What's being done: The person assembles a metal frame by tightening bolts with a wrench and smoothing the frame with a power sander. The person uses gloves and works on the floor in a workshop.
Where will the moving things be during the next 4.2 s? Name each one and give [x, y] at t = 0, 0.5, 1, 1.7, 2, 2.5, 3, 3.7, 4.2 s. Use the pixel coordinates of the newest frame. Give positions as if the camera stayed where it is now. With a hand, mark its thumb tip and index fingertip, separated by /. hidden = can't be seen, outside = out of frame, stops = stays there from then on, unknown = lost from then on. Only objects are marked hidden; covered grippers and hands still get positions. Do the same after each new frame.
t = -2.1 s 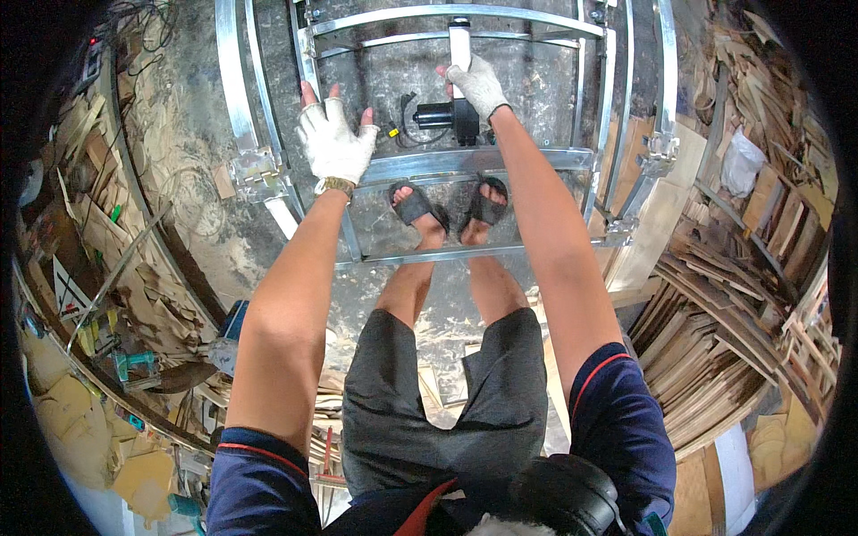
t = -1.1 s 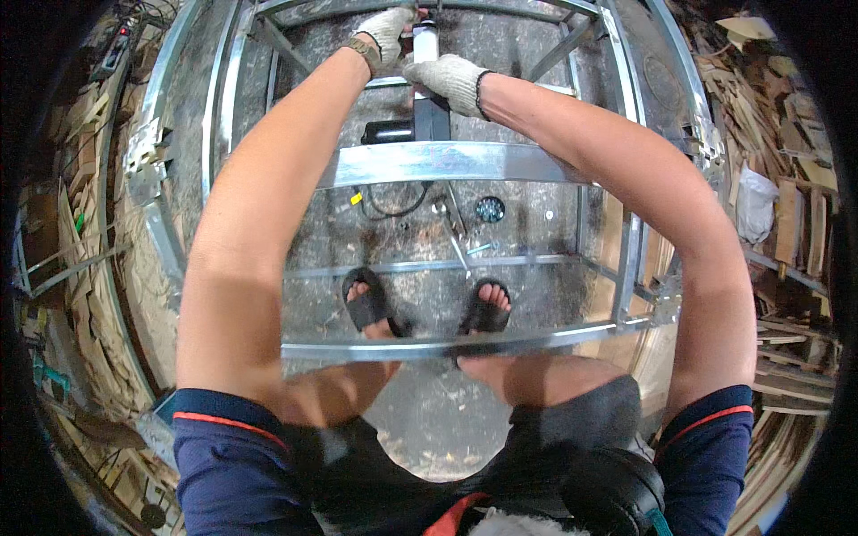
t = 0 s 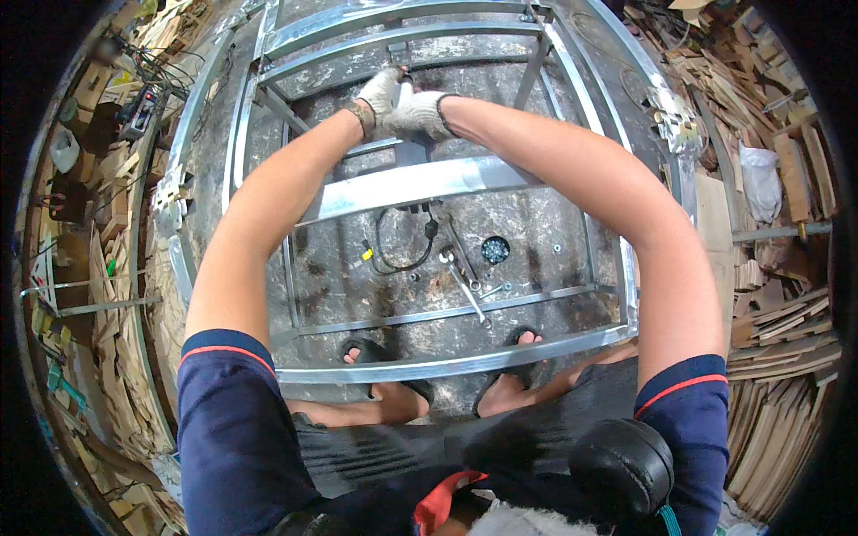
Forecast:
linear actuator with black motor and silver tube: [412, 137] [419, 157] [418, 159] [421, 159] [422, 160] [418, 160] [412, 160] [406, 158] [417, 163]
right hand: [382, 132]/[385, 124] [387, 130]/[398, 135] [390, 139]/[401, 140] [394, 137]/[404, 143] [396, 137]/[408, 144] [397, 137]/[404, 143] [389, 141]/[396, 140] [389, 143]/[397, 140] [395, 115]/[414, 113]

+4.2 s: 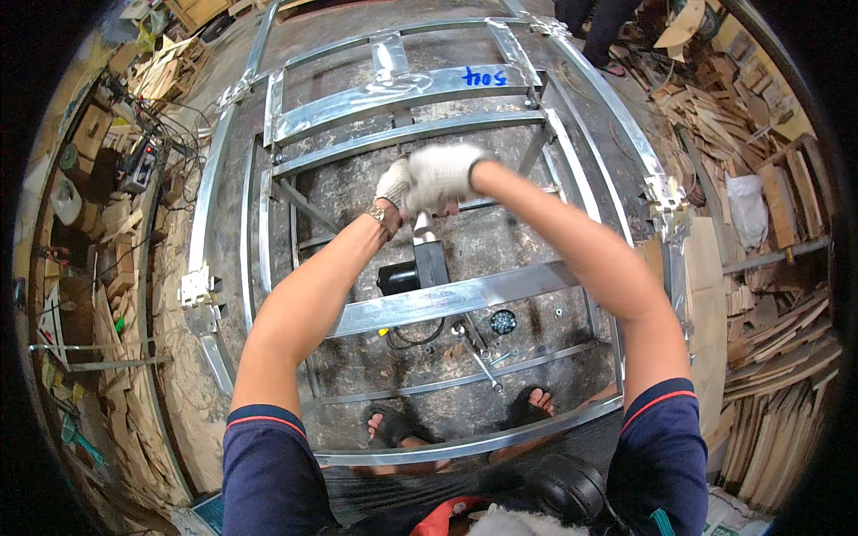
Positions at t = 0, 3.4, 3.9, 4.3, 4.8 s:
right hand: [412, 214]/[428, 207] [344, 24]/outside [361, 22]/[374, 4] unknown

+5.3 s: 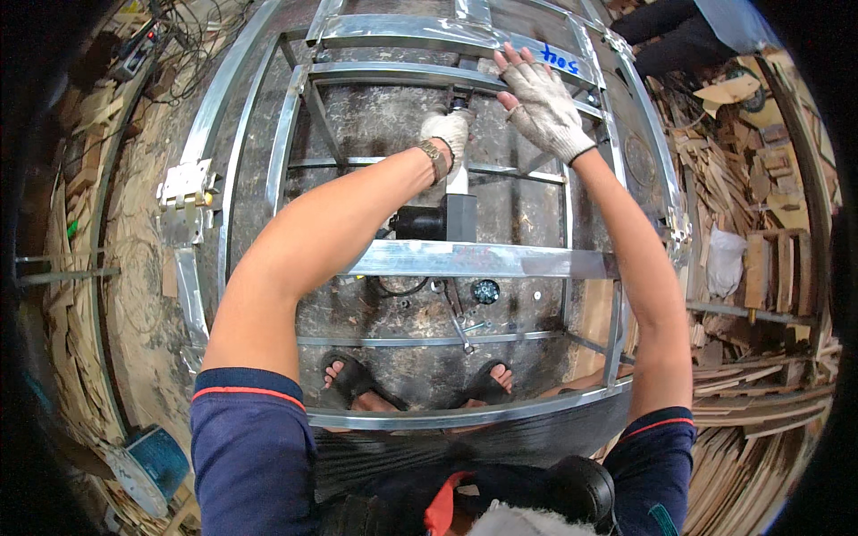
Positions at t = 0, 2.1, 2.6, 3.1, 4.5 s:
linear actuator with black motor and silver tube: [459, 194] [461, 204] [448, 215] [454, 193] [454, 193]
left hand: [469, 113]/[467, 119] [468, 112]/[468, 128] [449, 128]/[444, 133] [414, 212]/[392, 220] [409, 220]/[381, 219]
right hand: [498, 94]/[498, 56] [484, 194]/[487, 188] [471, 216]/[486, 203] [487, 237]/[489, 221] [487, 259]/[499, 269]

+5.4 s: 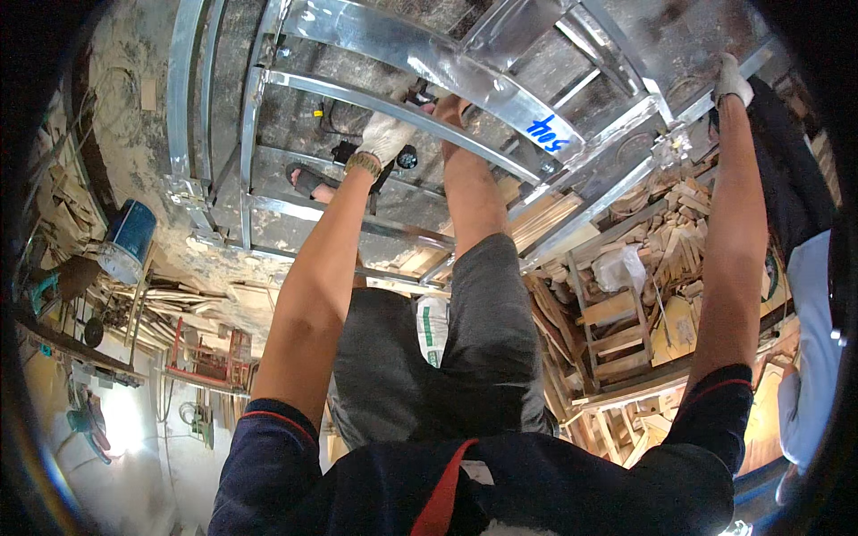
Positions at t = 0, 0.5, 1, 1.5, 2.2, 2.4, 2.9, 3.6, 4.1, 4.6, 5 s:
linear actuator with black motor and silver tube: [381, 145] [364, 149] [368, 156] [371, 155] [381, 157] [388, 161] [379, 160] [379, 160] [379, 160] [379, 160] [365, 153]
hinged steel frame marked 504: [463, 74] [501, 57] [519, 54] [522, 53] [523, 49] [450, 55] stops
small steel bolt: hidden hidden hidden hidden hidden hidden hidden hidden hidden [488, 129] [474, 106]
left hand: [427, 113]/[413, 92] [438, 111]/[429, 104] [446, 106]/[429, 102] [448, 108]/[426, 106] [455, 104]/[435, 95] [451, 105]/[426, 94] [324, 242]/[327, 247] [268, 269]/[280, 269] [303, 249]/[304, 248] [360, 208]/[349, 202] [436, 117]/[413, 103]
right hand: [718, 53]/[719, 68] [728, 53]/[723, 61] [730, 56]/[728, 67] [722, 53]/[722, 62] [716, 42]/[735, 69] [582, 101]/[595, 93] [436, 160]/[442, 151] [415, 175]/[418, 168] [436, 175]/[443, 168] [494, 118]/[490, 119] [477, 106]/[474, 104]

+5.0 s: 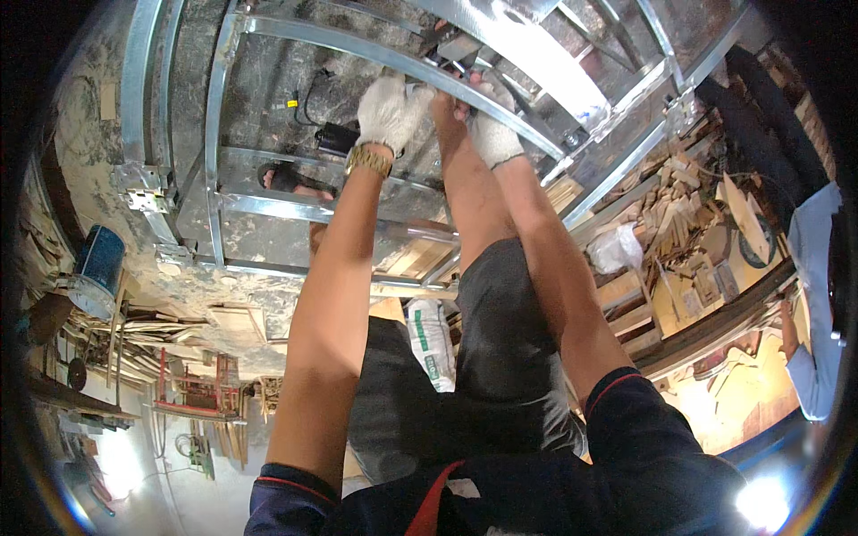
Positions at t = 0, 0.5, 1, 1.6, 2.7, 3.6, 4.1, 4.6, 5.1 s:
linear actuator with black motor and silver tube: [351, 138] [344, 134] [338, 134] [351, 139] [373, 140] stops
hinged steel frame marked 504: [523, 40] [523, 40] [523, 40] [523, 40] [523, 40] [523, 40] outside outside outside
left hand: [436, 89]/[405, 78] [432, 80]/[409, 62] [429, 82]/[407, 63] [435, 85]/[410, 75] [472, 86]/[461, 82] [494, 68]/[501, 68] [497, 60]/[501, 58] [499, 65]/[502, 62] [498, 62]/[496, 66]
right hand: [477, 79]/[472, 78] [484, 61]/[480, 67] [480, 59]/[473, 57] [480, 51]/[472, 51] [496, 59]/[481, 54] unknown

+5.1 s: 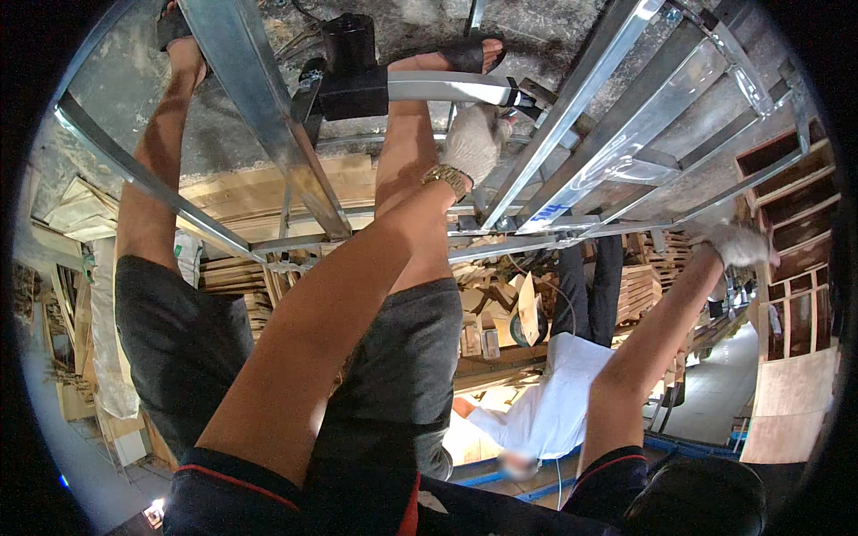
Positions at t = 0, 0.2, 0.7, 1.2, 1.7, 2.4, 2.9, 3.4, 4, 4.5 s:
hinged steel frame marked 504: [617, 147] [616, 149] [615, 149] [564, 108] [566, 95] [620, 118] [628, 125] [627, 130] [627, 137] [628, 139]
left hand: [510, 123]/[498, 118] [515, 120]/[501, 114] [518, 114]/[504, 107] [481, 96]/[481, 95] [483, 95]/[480, 91] [518, 105]/[505, 101] [523, 109]/[514, 107] [523, 111]/[507, 102] [520, 108]/[519, 108] [520, 108]/[512, 102]
right hand: [773, 247]/[754, 205] [738, 188]/[707, 151] [725, 173]/[693, 133] [694, 216]/[696, 225] [637, 200]/[630, 197] [639, 216]/[636, 221] [638, 210]/[636, 213] [637, 208]/[635, 214] [639, 213]/[638, 219] [641, 216]/[636, 217]

